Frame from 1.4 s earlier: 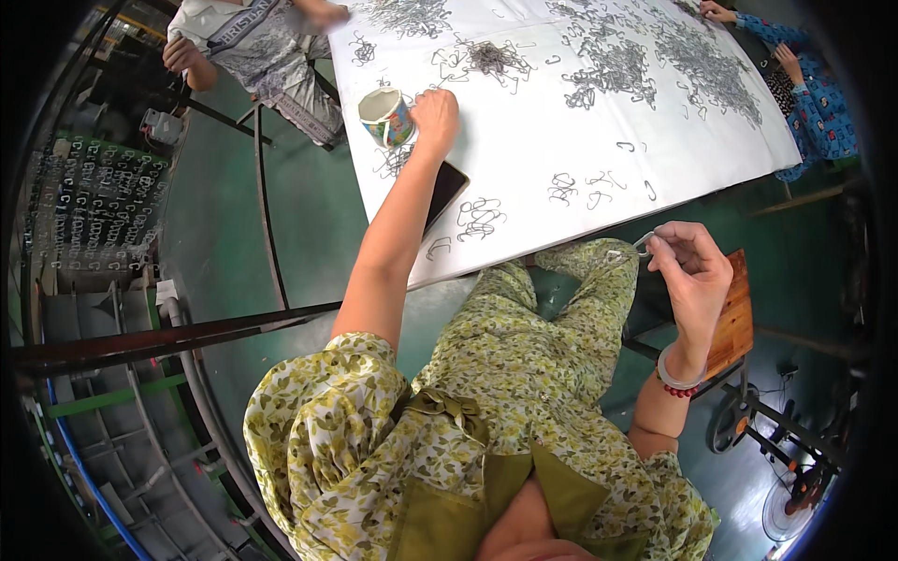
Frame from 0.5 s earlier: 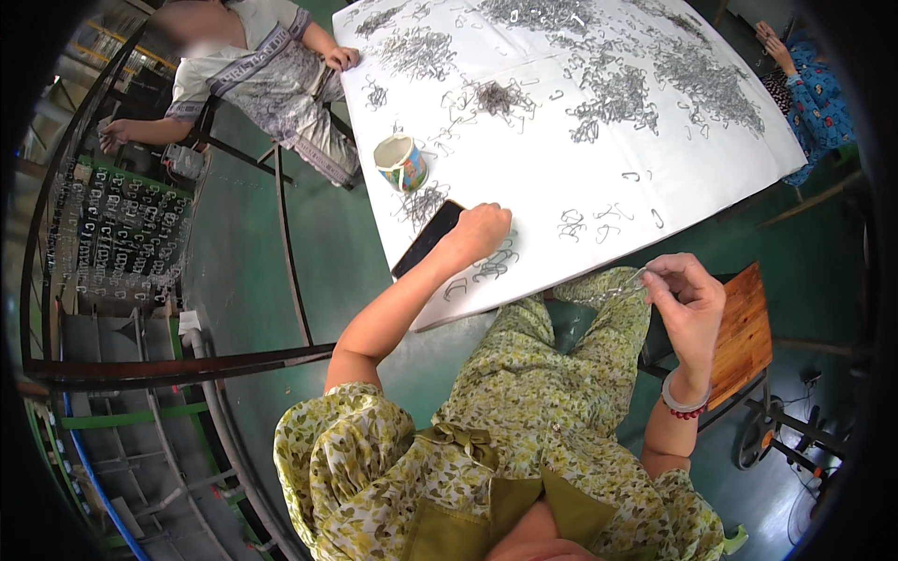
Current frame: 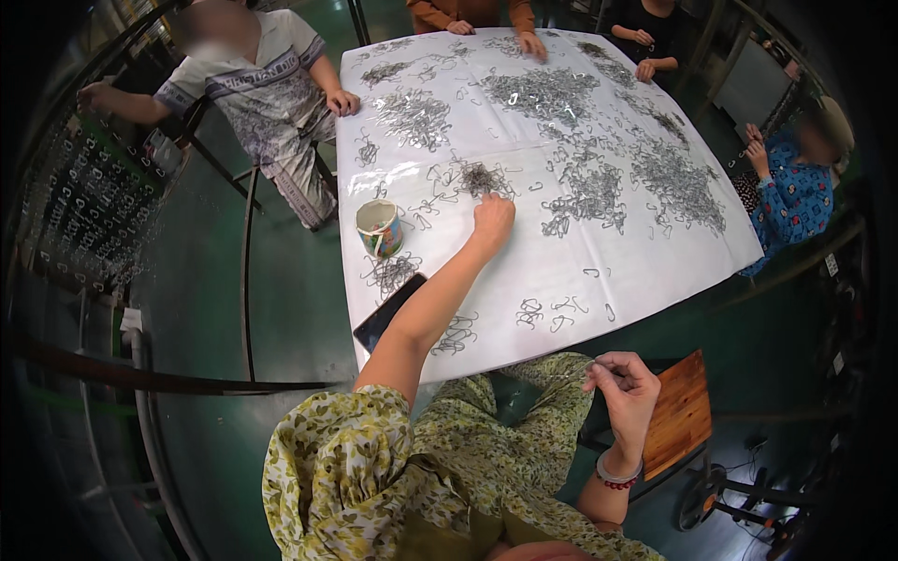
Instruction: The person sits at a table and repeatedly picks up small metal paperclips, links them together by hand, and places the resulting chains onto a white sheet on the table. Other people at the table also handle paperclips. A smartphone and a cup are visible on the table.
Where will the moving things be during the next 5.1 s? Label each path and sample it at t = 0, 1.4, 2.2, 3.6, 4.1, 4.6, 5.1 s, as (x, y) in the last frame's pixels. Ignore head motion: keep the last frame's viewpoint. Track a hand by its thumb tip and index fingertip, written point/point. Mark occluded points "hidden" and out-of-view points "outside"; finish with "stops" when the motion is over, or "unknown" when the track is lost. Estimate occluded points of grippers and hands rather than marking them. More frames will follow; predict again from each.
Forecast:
chain of linked metal clips: (575, 374) (587, 345) (593, 370) (590, 339) (600, 350) (596, 353) (593, 356)
left hand: (500, 213)/(500, 211) (577, 355)/(579, 347) (587, 369)/(589, 362) (580, 352)/(581, 341) (423, 198)/(421, 200) (464, 237)/(468, 235) (460, 205)/(465, 205)
right hand: (594, 369)/(596, 359) (564, 246)/(567, 240) (563, 238)/(560, 230) (608, 332)/(610, 327) (613, 345)/(619, 338) (608, 352)/(608, 338) (608, 359)/(613, 352)

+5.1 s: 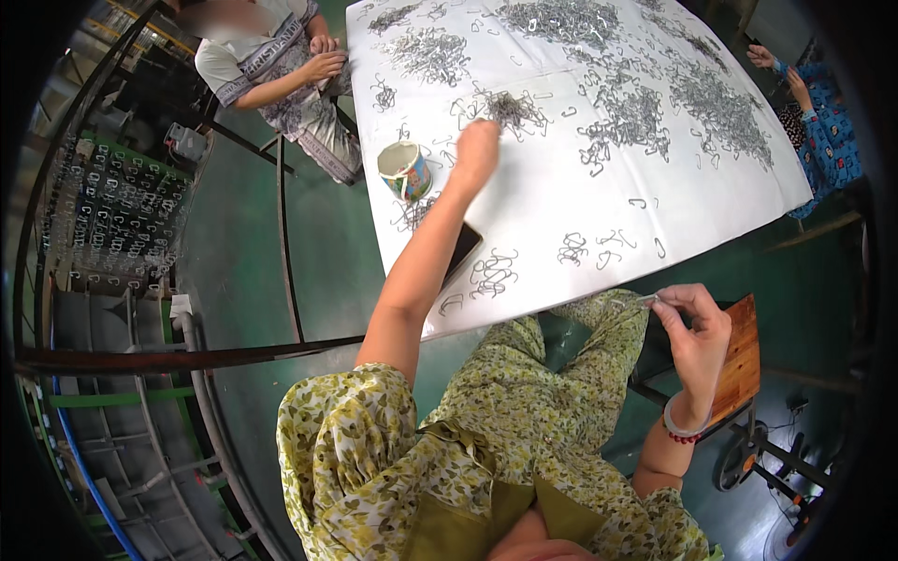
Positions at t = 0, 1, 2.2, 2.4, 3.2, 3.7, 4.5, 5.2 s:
chain of linked metal clips: (641, 300) (673, 283) (645, 290) (652, 276) (664, 267) (664, 279) (715, 357) hidden
left hand: (489, 138)/(494, 138) (666, 286)/(667, 277) (634, 290)/(636, 282) (640, 283)/(640, 271) (452, 141)/(459, 138) (531, 154)/(526, 151) (766, 324)/(768, 314) (631, 211)/(637, 207)
right hand: (657, 305)/(663, 297) (672, 290)/(675, 279) (614, 193)/(611, 185) (649, 227)/(647, 215) (664, 277)/(687, 258) (669, 287)/(691, 258) (731, 335)/(751, 323) unknown

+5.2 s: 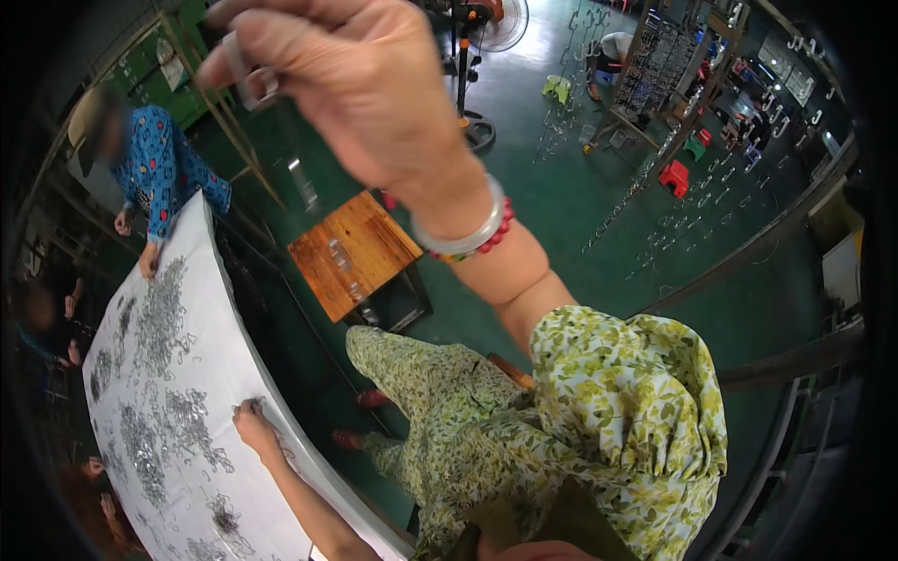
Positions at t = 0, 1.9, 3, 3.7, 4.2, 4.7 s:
silver C-shaped metal clip: hidden (279, 358) (307, 427) (310, 443) stops
left hand: (258, 407)/(253, 402) (281, 368)/(276, 362) (289, 471)/(288, 472) (300, 462)/(299, 463) stops
right hand: (236, 37)/(223, 32) outside (295, 431)/(288, 433) (301, 448)/(295, 451) (298, 446)/(296, 452) (295, 452)/(293, 452)

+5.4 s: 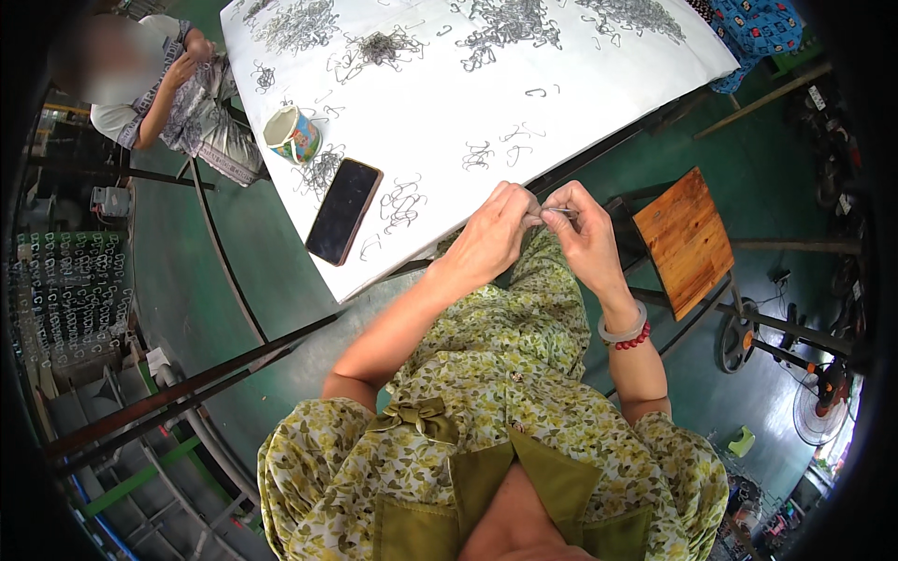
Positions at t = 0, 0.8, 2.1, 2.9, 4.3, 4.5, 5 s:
silver C-shaped metal clip: (558, 213) (544, 196) (534, 219) (551, 211) hidden hidden hidden
silver C-shaped metal clip: (535, 93) (535, 93) (535, 93) (535, 93) (535, 93) (536, 96) (524, 120)
left hand: (528, 219)/(528, 212) (426, 153)/(420, 152) (413, 146)/(398, 122) (326, 122)/(330, 121) (507, 139)/(509, 139) (507, 153)/(508, 152) (518, 144)/(513, 137)
right hand: (546, 210)/(547, 208) (549, 197)/(541, 195) (539, 221)/(533, 227) (548, 216)/(552, 199) (552, 147)/(557, 124) (550, 110)/(548, 99) (540, 126)/(541, 123)

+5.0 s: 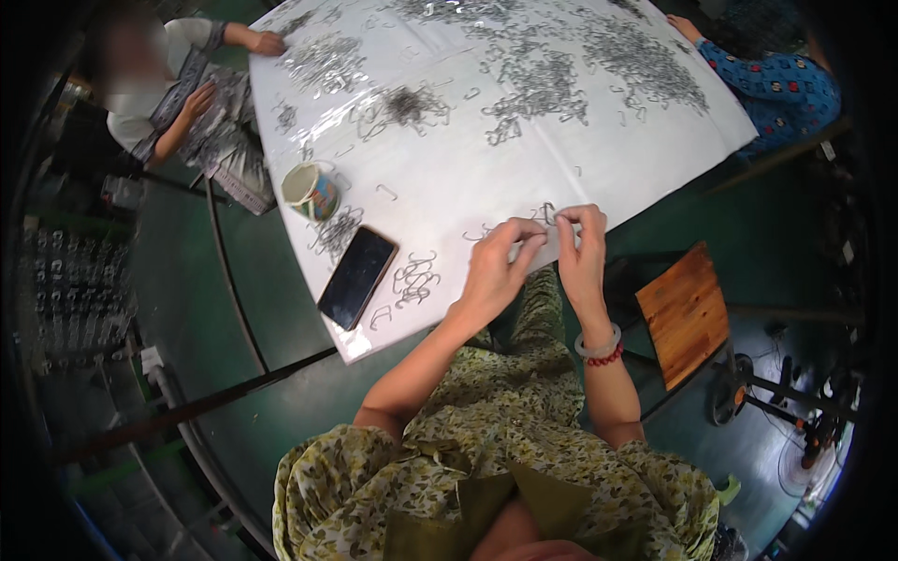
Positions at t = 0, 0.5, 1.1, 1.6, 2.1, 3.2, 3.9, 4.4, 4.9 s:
silver C-shaped metal clip: (549, 215) (584, 243) (580, 267) (585, 270) hidden hidden hidden hidden hidden
thin wire hook: (386, 192) (444, 213) (544, 253) (593, 270) hidden (561, 301) (561, 303) (564, 306) (566, 309)
left hand: (539, 241)/(535, 232) (422, 187)/(425, 169) (529, 245)/(529, 238) (573, 266)/(570, 259) (570, 286)/(571, 277) (552, 304)/(551, 298) (552, 308)/(551, 300) unknown
right hand: (562, 220)/(564, 217) (592, 246)/(589, 248) (584, 273)/(581, 274) (589, 275)/(591, 269) (592, 125)/(589, 117) (566, 138)/(561, 137) (555, 163)/(553, 152) (550, 172)/(546, 168) (547, 173)/(545, 167)

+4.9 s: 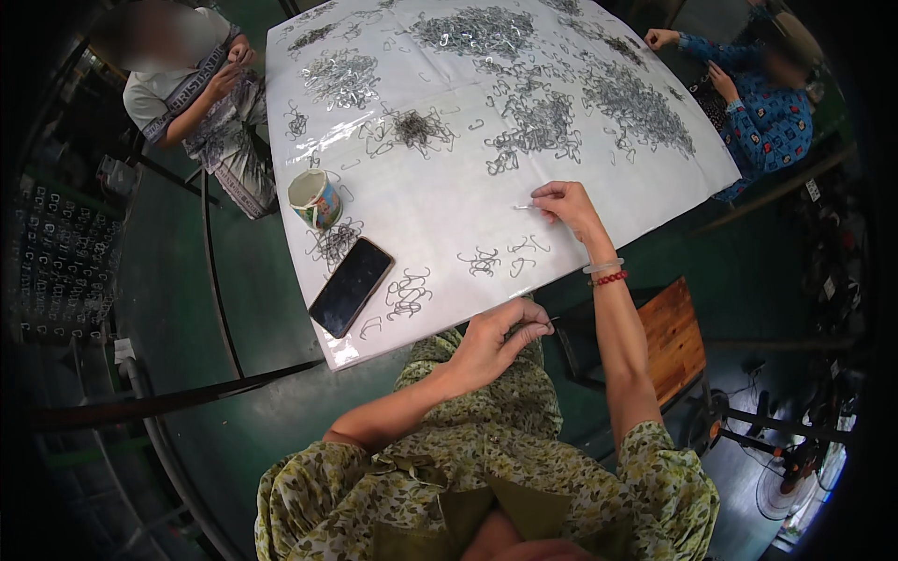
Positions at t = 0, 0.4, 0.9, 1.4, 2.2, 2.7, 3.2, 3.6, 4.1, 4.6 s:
thin wire hook: (553, 318) (547, 317) (542, 316) (546, 320) (541, 318) (543, 317) (548, 308) (551, 301) (554, 295) hidden
silver C-shaped metal clip: hidden hidden hidden hidden (562, 159) (564, 152) (551, 179) (548, 239) (569, 285) (580, 282)
left hand: (542, 328)/(540, 320) (535, 327)/(534, 319) (530, 329)/(528, 319) (533, 330)/(532, 319) (528, 325)/(527, 316) (529, 324)/(528, 317) (525, 324)/(524, 313) (538, 310)/(538, 298) (541, 304)/(540, 292) (426, 152)/(418, 160)
right hand: (535, 203)/(533, 197) (518, 202)/(514, 192) (522, 207)/(520, 191) (506, 219)/(502, 212) (573, 166)/(559, 155) (571, 163)/(565, 153) (561, 179)/(557, 177) (553, 243)/(558, 221) (568, 295)/(585, 278) (584, 289)/(598, 279)

